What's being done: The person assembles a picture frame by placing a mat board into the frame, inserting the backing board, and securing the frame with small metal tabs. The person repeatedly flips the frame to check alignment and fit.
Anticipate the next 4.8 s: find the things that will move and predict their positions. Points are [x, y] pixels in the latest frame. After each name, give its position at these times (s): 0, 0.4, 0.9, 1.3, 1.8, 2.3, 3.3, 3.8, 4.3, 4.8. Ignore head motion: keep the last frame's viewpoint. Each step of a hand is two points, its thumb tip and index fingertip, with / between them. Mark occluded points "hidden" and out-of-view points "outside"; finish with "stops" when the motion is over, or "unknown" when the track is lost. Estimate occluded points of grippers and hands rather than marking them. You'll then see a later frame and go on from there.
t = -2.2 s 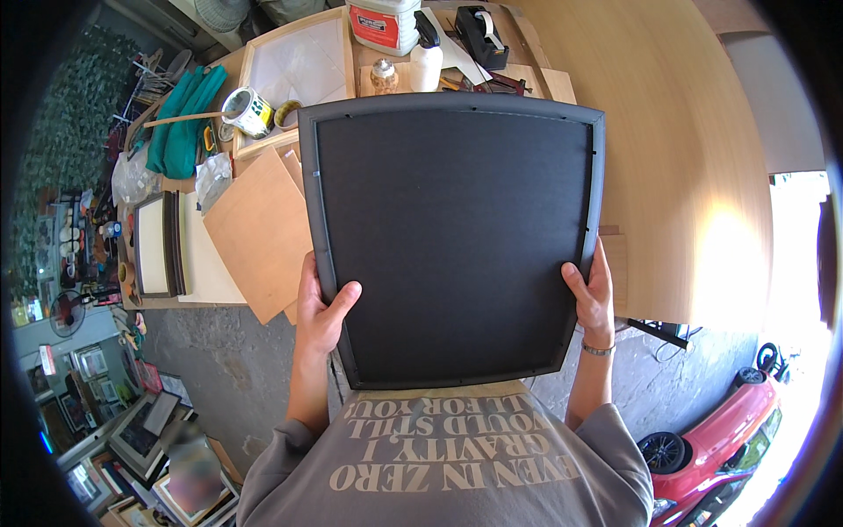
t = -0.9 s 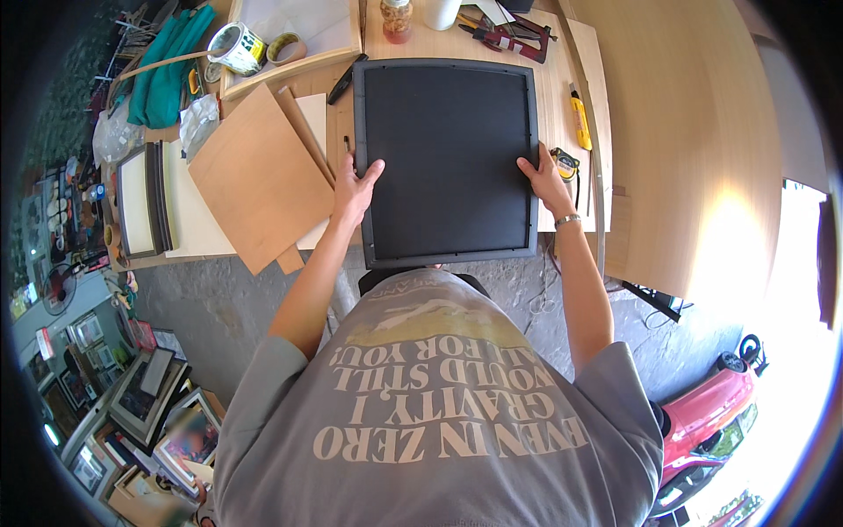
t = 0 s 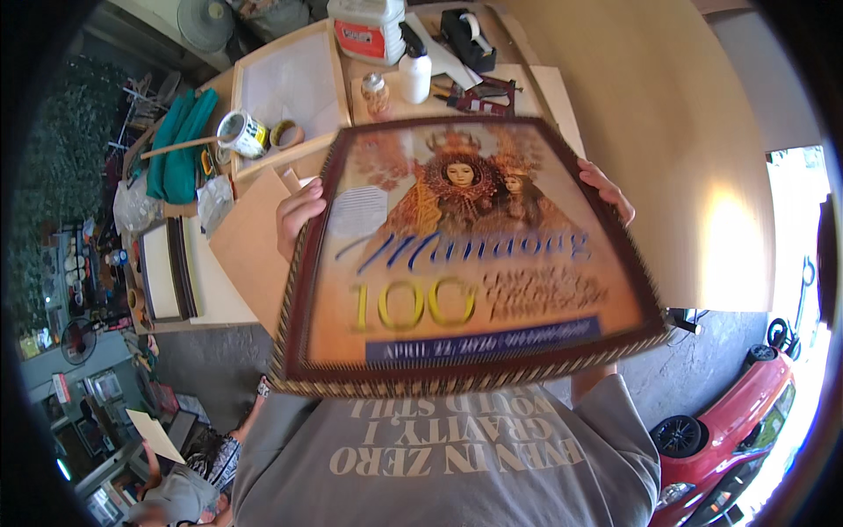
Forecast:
picture frame with religious poster and black back: [454, 235] [491, 209] [452, 208] [479, 216] [414, 281] [411, 320] [399, 272] [428, 256] [441, 266] [441, 266]
left hand: [333, 214]/[320, 199] [298, 213]/[284, 197] [271, 215]/[258, 192] [276, 274]/[262, 245] [257, 280]/[241, 241] [247, 333]/[225, 274] [273, 345]/[313, 307] [259, 327]/[313, 293] [361, 319]/[360, 303] [367, 301]/[371, 291]
right hand: [588, 208]/[591, 192] [633, 202]/[642, 178] [639, 194]/[642, 172] [662, 208]/[666, 188] [626, 245]/[632, 228] [615, 274]/[622, 258] [583, 290]/[552, 256] [548, 317]/[552, 279] [546, 318]/[552, 286] [527, 306]/[526, 282]

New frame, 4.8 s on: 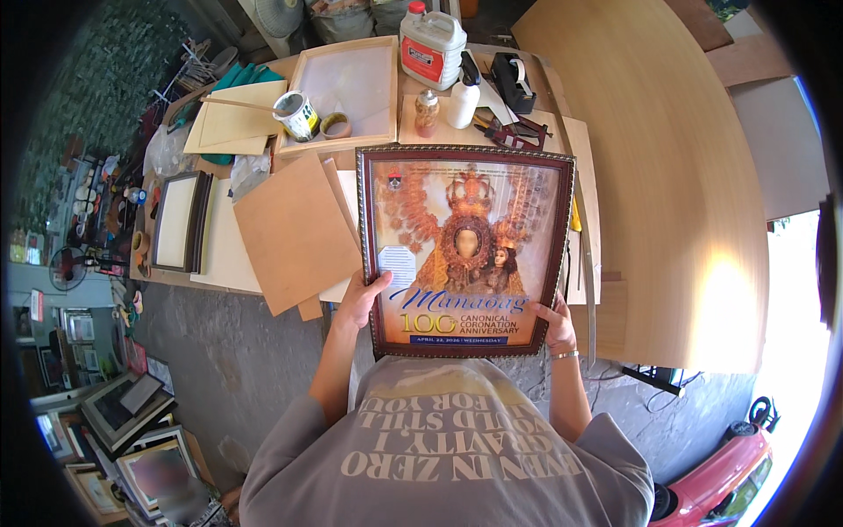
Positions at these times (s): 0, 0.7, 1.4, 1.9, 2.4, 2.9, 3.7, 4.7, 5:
picture frame with religious poster and black back: [464, 256] [487, 268] [517, 285] [487, 287] [440, 279] [435, 244] [462, 229] stops
left hand: [390, 274]/[394, 267] [387, 266]/[404, 266] [431, 280]/[446, 276] [379, 292]/[403, 286] [307, 229]/[329, 203] [366, 219]/[359, 210] [418, 205]/[393, 204] [429, 195]/[420, 169] [489, 180]/[486, 154]
right hand: [533, 307]/[534, 286] [553, 334]/[554, 310] [583, 355]/[583, 335] [577, 319]/[566, 309] [592, 266]/[559, 255] [493, 236]/[506, 232] [522, 222]/[538, 211] [502, 301]/[504, 262] [501, 302]/[501, 264]

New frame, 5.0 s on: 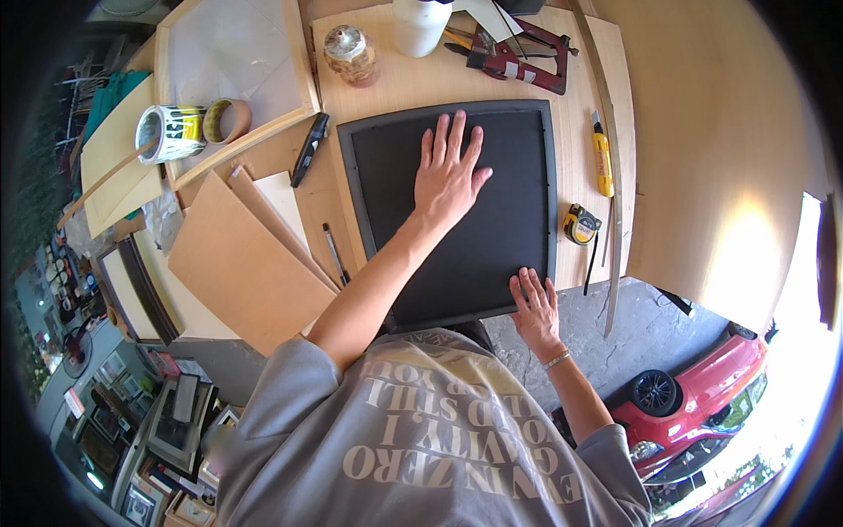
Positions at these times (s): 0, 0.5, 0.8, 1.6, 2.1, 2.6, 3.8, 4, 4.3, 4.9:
small piece of white tape: hidden hidden hidden hidden hidden [435, 124] [402, 133] [398, 140] stops
left hand: [489, 169]/[480, 127] [483, 149]/[494, 118] [488, 146]/[497, 119] [479, 158]/[494, 131] [418, 156]/[382, 120] [388, 155]/[363, 128] [379, 159]/[356, 136] stops
right hand: [514, 316]/[513, 277] [536, 273]/[547, 242] outside [510, 115]/[504, 85] [496, 132]/[481, 100] [442, 125]/[435, 123] [395, 132]/[408, 123] [401, 150]/[399, 142] [399, 154]/[391, 147] [387, 140]/[388, 139]

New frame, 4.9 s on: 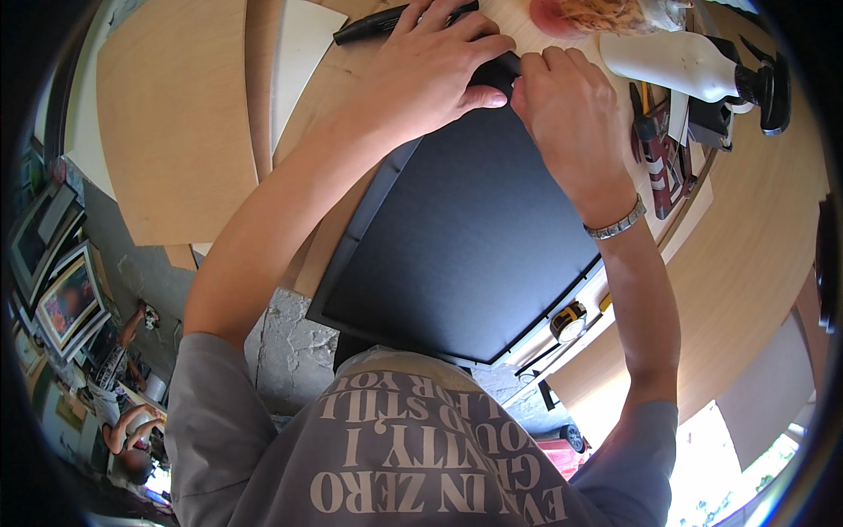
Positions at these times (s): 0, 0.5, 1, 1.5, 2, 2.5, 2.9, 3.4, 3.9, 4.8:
small piece of white tape: hidden hidden hidden hidden hidden [575, 268] [460, 336] [457, 331] [461, 329] [467, 333]
left hand: [499, 94]/[507, 45] [496, 92]/[500, 41] [506, 89]/[514, 35] [523, 114]/[548, 81] [468, 361]/[498, 340] [460, 359]/[488, 332] [449, 359]/[473, 336] stops
right hand: [532, 83]/[536, 84] [538, 91]/[543, 88] [527, 110]/[525, 84] [747, 159]/[734, 152] [738, 139]/[724, 122] [594, 299]/[596, 285] [479, 355]/[481, 353] [462, 356]/[469, 353] [465, 353]/[479, 349] [458, 357]/[459, 356]

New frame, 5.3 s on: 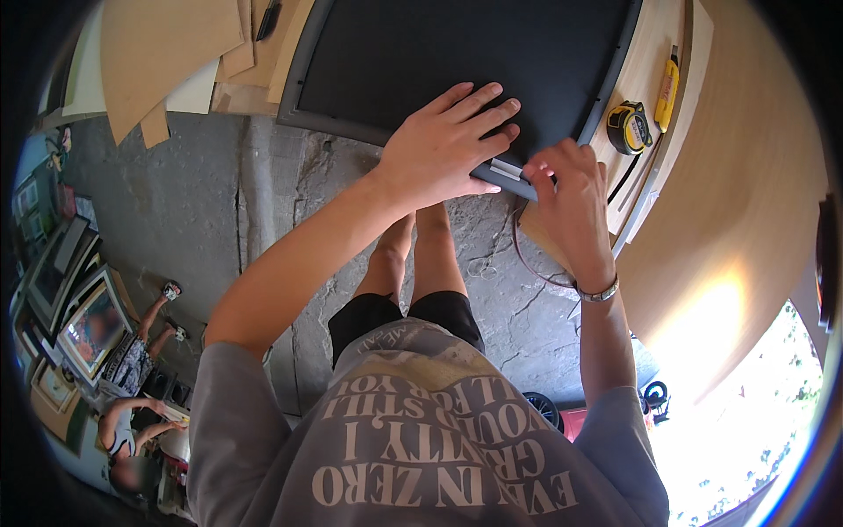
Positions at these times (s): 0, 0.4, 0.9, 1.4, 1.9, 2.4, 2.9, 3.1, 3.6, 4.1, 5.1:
tan backing board: [165, 40] [165, 40] [165, 40] [186, 15] outside [472, 8] [472, 9] [473, 4] [465, 6] [479, 2] outside
left hand: [487, 184]/[509, 135] [488, 177]/[509, 127] [501, 206]/[525, 135] [94, 106]/[90, 116] [69, 89]/[75, 82] outside [333, 3]/outside [321, 2]/outside [311, 46]/[287, 2] [343, 14]/outside [336, 12]/outside
right hand: [524, 172]/[530, 163] [514, 159]/[531, 141] [545, 162]/[554, 138] [203, 5]/outside outside [588, 89]/[603, 93] [578, 97]/[623, 90] [592, 117]/[623, 109] [568, 161]/[588, 154] [570, 165]/[584, 154] [566, 164]/[582, 133]

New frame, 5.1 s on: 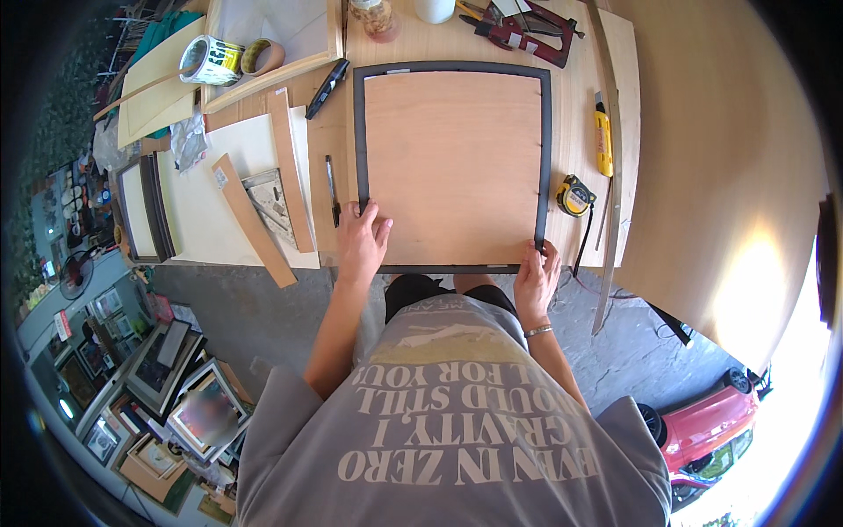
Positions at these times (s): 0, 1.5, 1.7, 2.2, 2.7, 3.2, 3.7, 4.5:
tan backing board: [453, 167] [457, 172] [461, 174] [457, 159] [452, 152] [449, 145] [449, 138] [441, 133]
left hand: [388, 226]/[375, 206] [398, 177]/[365, 150] [396, 129]/[361, 112] [395, 116]/[366, 102] [391, 122]/[371, 97] [413, 87]/[388, 63] [414, 83]/[390, 69] [414, 84]/[387, 74]
right hand: [529, 261]/[532, 242] [538, 193]/[547, 180] [541, 164]/[550, 150] [536, 154]/[539, 153] [533, 146]/[539, 145] [526, 107]/[544, 95] [530, 100]/[535, 88] [463, 81]/[458, 67]

